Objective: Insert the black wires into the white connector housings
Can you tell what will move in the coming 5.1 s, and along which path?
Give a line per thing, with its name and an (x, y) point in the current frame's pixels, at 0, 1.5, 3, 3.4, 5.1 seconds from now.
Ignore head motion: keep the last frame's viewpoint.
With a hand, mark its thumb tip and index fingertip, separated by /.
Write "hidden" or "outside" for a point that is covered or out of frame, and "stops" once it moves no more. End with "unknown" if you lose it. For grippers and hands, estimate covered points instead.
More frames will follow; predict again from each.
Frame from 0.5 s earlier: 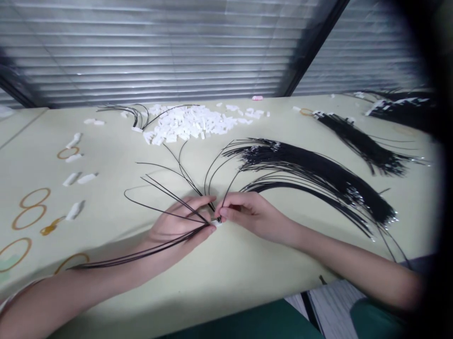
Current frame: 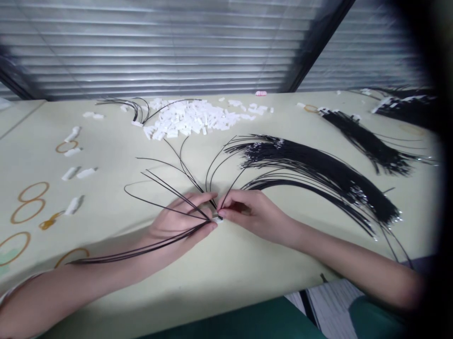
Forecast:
white connector with black wire bundle: (210, 217) (211, 217) hidden (210, 218) (215, 232)
black wire: (239, 174) (281, 245) (261, 271) (265, 267) (147, 197)
left hand: (212, 223)/(221, 212) (211, 224)/(216, 225) unknown
right hand: (221, 212)/(224, 217) (227, 212)/(221, 218) (229, 215)/(222, 221) (230, 216)/(222, 224) (225, 210)/(213, 214)

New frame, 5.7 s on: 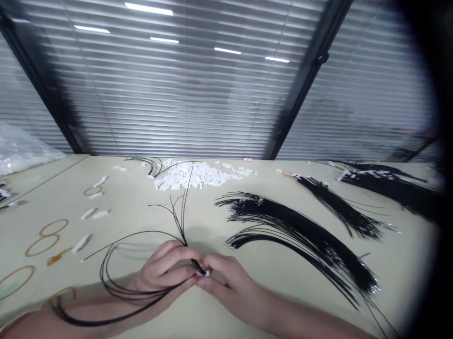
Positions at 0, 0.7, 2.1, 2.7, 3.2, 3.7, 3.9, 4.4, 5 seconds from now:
white connector with black wire bundle: (194, 271) (183, 257) (217, 209) (190, 273) (207, 242) (208, 239) (208, 240) (210, 239) (211, 245)
left hand: (195, 277)/(199, 276) (180, 255)/(181, 264) (181, 236)/(183, 231) (190, 266)/(203, 256) (190, 256)/(180, 266) (187, 257)/(178, 266) (188, 256)/(177, 266) (188, 257)/(177, 267) (188, 261)/(176, 271)
right hand: (196, 282)/(207, 286) (205, 249)/(198, 259) (280, 182)/(278, 192) (222, 294)/(217, 287) (253, 200)/(251, 210) (262, 192)/(257, 200) (264, 192)/(256, 199) (275, 188)/(268, 195) (265, 194)/(257, 197)

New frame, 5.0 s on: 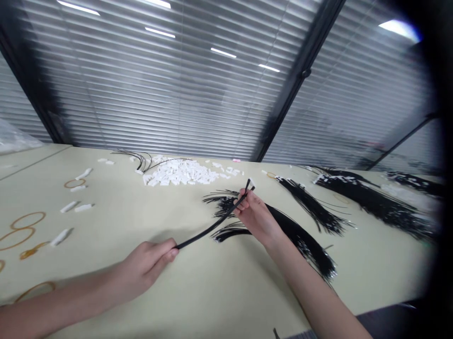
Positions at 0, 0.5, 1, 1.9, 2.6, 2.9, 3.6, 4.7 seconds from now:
white connector with black wire bundle: (197, 237) (196, 235) (208, 247) (158, 247) (178, 217) (178, 218) (185, 225) (185, 209)
left hand: (174, 253)/(162, 263) (174, 250)/(163, 262) (178, 272)/(180, 281) (164, 239)/(174, 245) (155, 215)/(164, 217) (155, 212)/(164, 217) (161, 218)/(166, 222) (159, 213)/(162, 211)
right hand: (249, 190)/(241, 193) (223, 211)/(219, 218) (188, 257)/(181, 275) (198, 254)/(206, 264) (238, 208)/(237, 218) (232, 216)/(228, 223) (209, 235)/(199, 239) (237, 200)/(233, 201)

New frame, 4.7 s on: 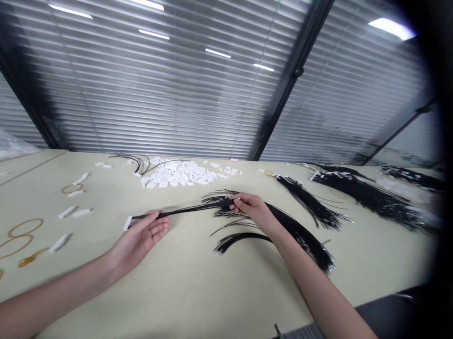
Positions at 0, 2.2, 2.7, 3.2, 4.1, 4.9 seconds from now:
white connector with black wire bundle: (184, 210) hidden hidden (300, 193) hidden hidden
left hand: (158, 215)/(161, 213) (162, 218)/(166, 214) (162, 219)/(166, 215) (152, 206)/(153, 198) (152, 204)/(155, 191) (153, 205)/(157, 198)

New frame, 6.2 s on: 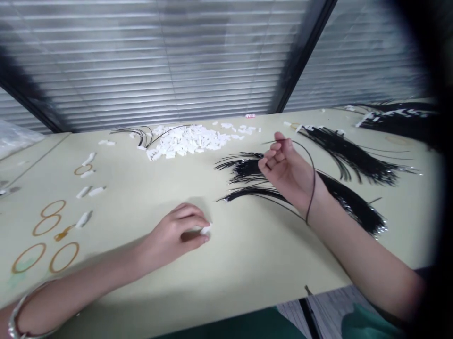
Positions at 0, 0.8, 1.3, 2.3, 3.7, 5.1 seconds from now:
black wire: (314, 174) (238, 194) (241, 198) (228, 193) (214, 180) (222, 191)
black wire: hidden (194, 251) (194, 251) (194, 251) (194, 251) (226, 167)
left hand: (205, 235)/(211, 229) (206, 232)/(210, 231) (206, 232)/(211, 232) (207, 232)/(209, 234) (197, 224)/(188, 230) (202, 228)/(193, 233)
right hand: (287, 140)/(279, 136) (215, 213)/(213, 223) (216, 217)/(211, 226) (219, 221)/(214, 230) (233, 216)/(223, 221) (222, 209)/(225, 208)

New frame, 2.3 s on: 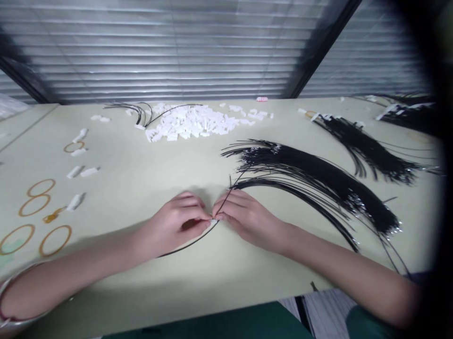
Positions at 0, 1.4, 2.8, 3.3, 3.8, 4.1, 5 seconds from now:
small white connector housing: (214, 222) (204, 213) (208, 218) stops
black wire: (236, 183) (221, 167) (230, 180) (230, 179) (219, 167) (219, 172) (225, 172)
black wire: (197, 241) (197, 241) (240, 152) (241, 154) (235, 174) (234, 178) (238, 259)
left hand: (211, 223)/(213, 225) (200, 213)/(190, 219) (206, 217)/(196, 223) stops
right hand: (224, 211)/(218, 220) (241, 207)/(229, 212) (231, 200)/(235, 199) (229, 201)/(233, 201) (215, 213)/(214, 215) (216, 213)/(219, 217) (218, 217)/(221, 220)

